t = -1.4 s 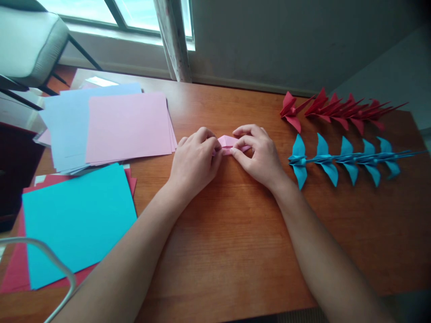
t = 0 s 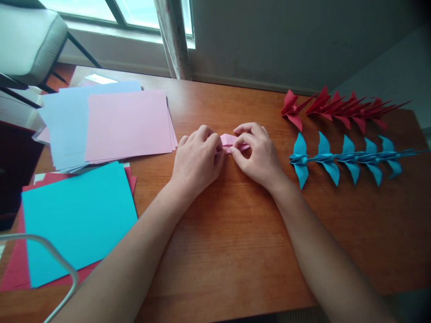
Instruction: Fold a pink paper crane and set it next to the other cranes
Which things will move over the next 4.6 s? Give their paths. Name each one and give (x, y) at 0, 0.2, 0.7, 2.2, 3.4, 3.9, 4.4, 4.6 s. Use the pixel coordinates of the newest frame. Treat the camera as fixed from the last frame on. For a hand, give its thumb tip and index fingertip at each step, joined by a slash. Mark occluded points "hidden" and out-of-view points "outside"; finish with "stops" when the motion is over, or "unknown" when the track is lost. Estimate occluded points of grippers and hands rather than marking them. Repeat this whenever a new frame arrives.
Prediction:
right hand: (235, 148)/(236, 152) (235, 148)/(235, 152) (235, 147)/(235, 150) (237, 149)/(232, 148) (234, 146)/(231, 146) (233, 147)/(231, 146) (233, 145)/(226, 141) (232, 146)/(222, 145)

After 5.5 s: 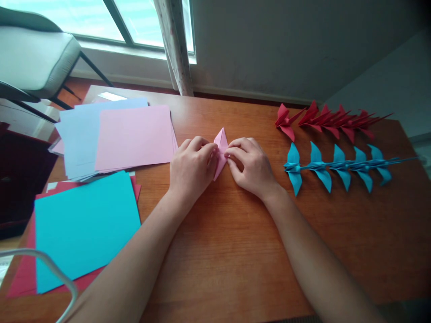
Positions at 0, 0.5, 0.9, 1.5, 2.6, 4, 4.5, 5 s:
left hand: (217, 153)/(218, 150) (224, 160)/(224, 155) (220, 156)/(226, 147) (219, 156)/(226, 154) (219, 154)/(225, 153) (220, 155)/(221, 157) stops

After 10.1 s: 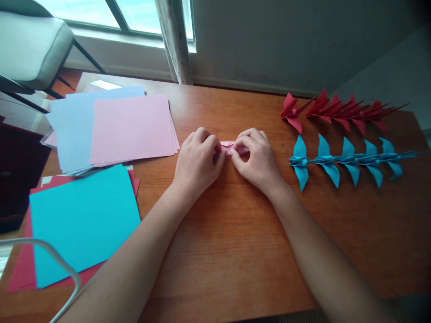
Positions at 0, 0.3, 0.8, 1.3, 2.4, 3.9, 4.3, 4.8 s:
partly folded pink paper crane: (227, 146) (226, 146) (226, 148) (226, 147) (227, 145) (226, 148) (229, 152) (231, 159)
left hand: (222, 149)/(218, 153) (222, 150)/(219, 153) (222, 149)/(219, 154) (222, 150)/(219, 154) (211, 149)/(219, 148) (229, 142)/(224, 153) (234, 144)/(223, 155) (240, 152)/(232, 160)
right hand: (235, 150)/(235, 153) (232, 150)/(233, 152) (239, 153)/(231, 152) (236, 151)/(232, 151) (237, 143)/(234, 138) (229, 146)/(236, 157) (230, 146)/(236, 155) (236, 140)/(235, 143)

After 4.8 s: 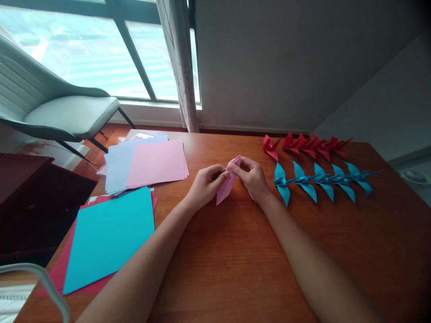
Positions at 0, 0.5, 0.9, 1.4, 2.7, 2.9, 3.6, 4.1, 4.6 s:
partly folded pink paper crane: (227, 179) (224, 180) (223, 182) (223, 183) (228, 176) (232, 174) (228, 164) (232, 157) (235, 154)
right hand: (229, 165)/(229, 168) (234, 163)/(231, 161) (232, 165)/(229, 163) (231, 165)/(228, 164) (238, 157)/(235, 158) (242, 154)/(239, 153) (227, 168)/(231, 173) (230, 163)/(231, 167) (235, 158)/(235, 161)

